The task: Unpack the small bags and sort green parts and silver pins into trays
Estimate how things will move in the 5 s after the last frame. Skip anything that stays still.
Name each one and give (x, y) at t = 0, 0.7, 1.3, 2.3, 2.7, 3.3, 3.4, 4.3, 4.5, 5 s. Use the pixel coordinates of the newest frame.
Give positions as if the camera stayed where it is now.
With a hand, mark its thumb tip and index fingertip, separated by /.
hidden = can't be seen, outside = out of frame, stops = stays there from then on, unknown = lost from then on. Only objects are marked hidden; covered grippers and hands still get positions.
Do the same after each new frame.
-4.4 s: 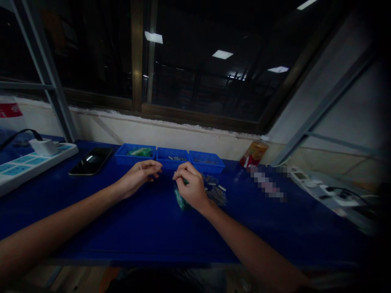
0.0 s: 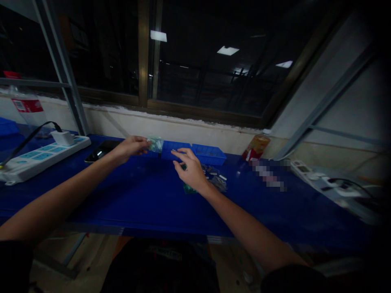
small bag of green parts: (155, 145) (132, 139) (138, 145) hidden hidden hidden hidden hidden hidden hidden
left hand: (151, 143)/(149, 145) (132, 132)/(131, 131) (143, 143)/(141, 142) (165, 161)/(168, 159) (163, 162)/(170, 160) (165, 156)/(165, 157) (165, 155)/(165, 156) (168, 163)/(168, 165) (165, 158)/(165, 158) (167, 163)/(171, 163)
right hand: (176, 161)/(170, 152) (197, 156)/(196, 154) (194, 164)/(192, 162) (173, 162)/(171, 165) (176, 159)/(175, 163) (174, 163)/(169, 162) (173, 162)/(170, 162) (177, 164)/(167, 162) (175, 168)/(167, 161) (174, 159)/(172, 166)

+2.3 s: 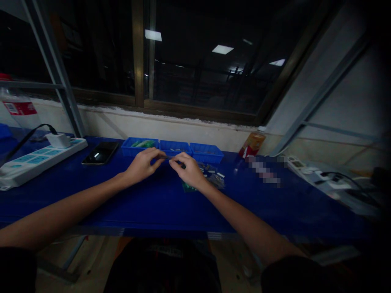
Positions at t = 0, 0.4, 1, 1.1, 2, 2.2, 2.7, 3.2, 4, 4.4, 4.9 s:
left hand: (164, 160)/(167, 159) (161, 162)/(169, 159) (164, 155)/(163, 157) (163, 155)/(163, 156) (167, 162)/(166, 164) (164, 157)/(163, 157) (166, 163)/(169, 162) (165, 153)/(169, 164) (168, 170)/(170, 168) (165, 155)/(167, 165) (162, 161)/(163, 162)

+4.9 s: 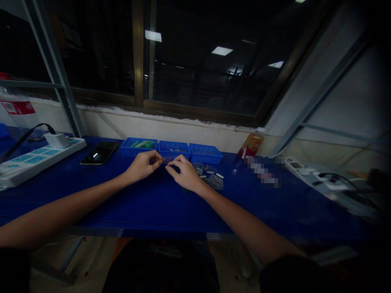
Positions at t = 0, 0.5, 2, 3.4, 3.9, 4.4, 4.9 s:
small packet with silver pin: hidden hidden (180, 172) (168, 167) (167, 168) (167, 171) (167, 172)
left hand: (162, 161)/(162, 163) (164, 168)/(167, 169) (167, 179)/(169, 177) (167, 168)/(164, 171) (166, 167)/(165, 168) (166, 173)/(163, 175) (167, 172)/(162, 175)
right hand: (168, 167)/(167, 167) (171, 162)/(170, 165) (184, 170)/(176, 168) (170, 170)/(166, 165) (167, 168)/(168, 169) (166, 174)/(169, 176) (168, 173)/(169, 174)

